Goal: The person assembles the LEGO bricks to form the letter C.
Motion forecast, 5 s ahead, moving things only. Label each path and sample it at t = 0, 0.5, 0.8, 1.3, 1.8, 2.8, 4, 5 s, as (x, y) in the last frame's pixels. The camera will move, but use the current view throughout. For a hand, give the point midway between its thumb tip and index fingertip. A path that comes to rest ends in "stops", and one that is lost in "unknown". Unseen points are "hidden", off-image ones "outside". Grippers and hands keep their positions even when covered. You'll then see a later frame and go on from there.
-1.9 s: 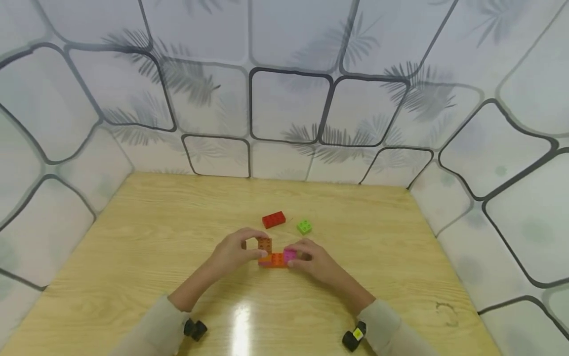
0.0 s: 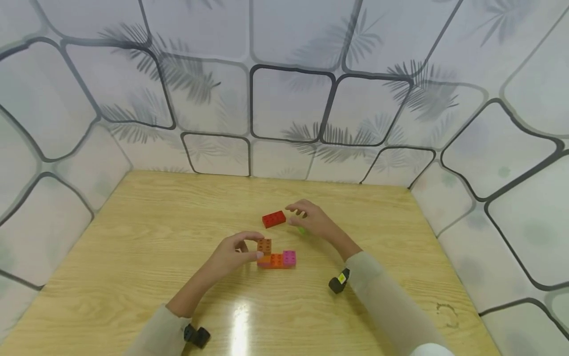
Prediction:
red rectangular LEGO brick: (274, 219) (274, 219) (273, 219) (274, 219) (276, 216) (285, 221) (279, 241) (278, 241)
right hand: (286, 215) (281, 213) (278, 214) (277, 217) (278, 215) (287, 221) (284, 247) (282, 248)

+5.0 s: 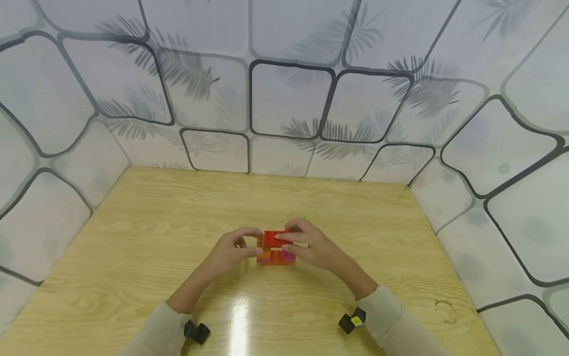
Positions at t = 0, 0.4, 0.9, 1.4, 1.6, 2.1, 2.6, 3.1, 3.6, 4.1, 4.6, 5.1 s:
lime green square LEGO brick: (304, 220) (304, 220) (304, 220) (304, 220) (304, 220) (304, 220) (306, 223) (306, 224) (305, 224) (305, 229) (303, 238) (303, 243)
left hand: (263, 241) (266, 237) (270, 237) (272, 238) stops
right hand: (281, 245) (280, 245) (281, 244) (286, 239) (295, 225) (302, 221) (304, 221) (303, 222) (303, 224) (304, 229) (300, 241) (299, 247)

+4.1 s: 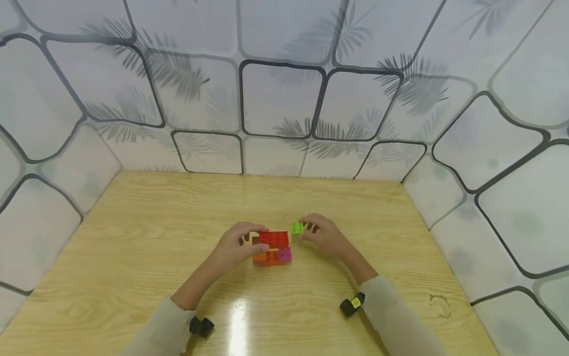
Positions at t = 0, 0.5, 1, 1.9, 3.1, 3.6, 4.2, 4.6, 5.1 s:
lime green square LEGO brick: (298, 228) (295, 238) (294, 243) stops
left hand: (270, 239) (269, 239) (269, 240) (269, 239) (269, 240) (268, 238) (256, 244) stops
right hand: (298, 229) (295, 241) (293, 246) (289, 247) (289, 247) (289, 245) (292, 245) stops

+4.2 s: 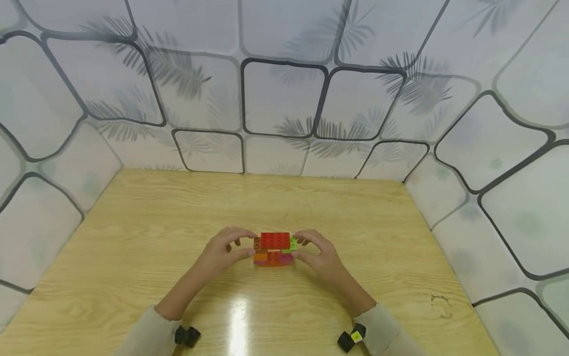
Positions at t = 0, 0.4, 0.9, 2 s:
red rectangular LEGO brick: (276, 240) (275, 240) (275, 237) (281, 223)
lime green square LEGO brick: (293, 244) (292, 245) (292, 244) (293, 231)
left hand: (257, 244) (257, 247) (259, 246) (267, 228)
right hand: (293, 245) (294, 248) (295, 247) (295, 231)

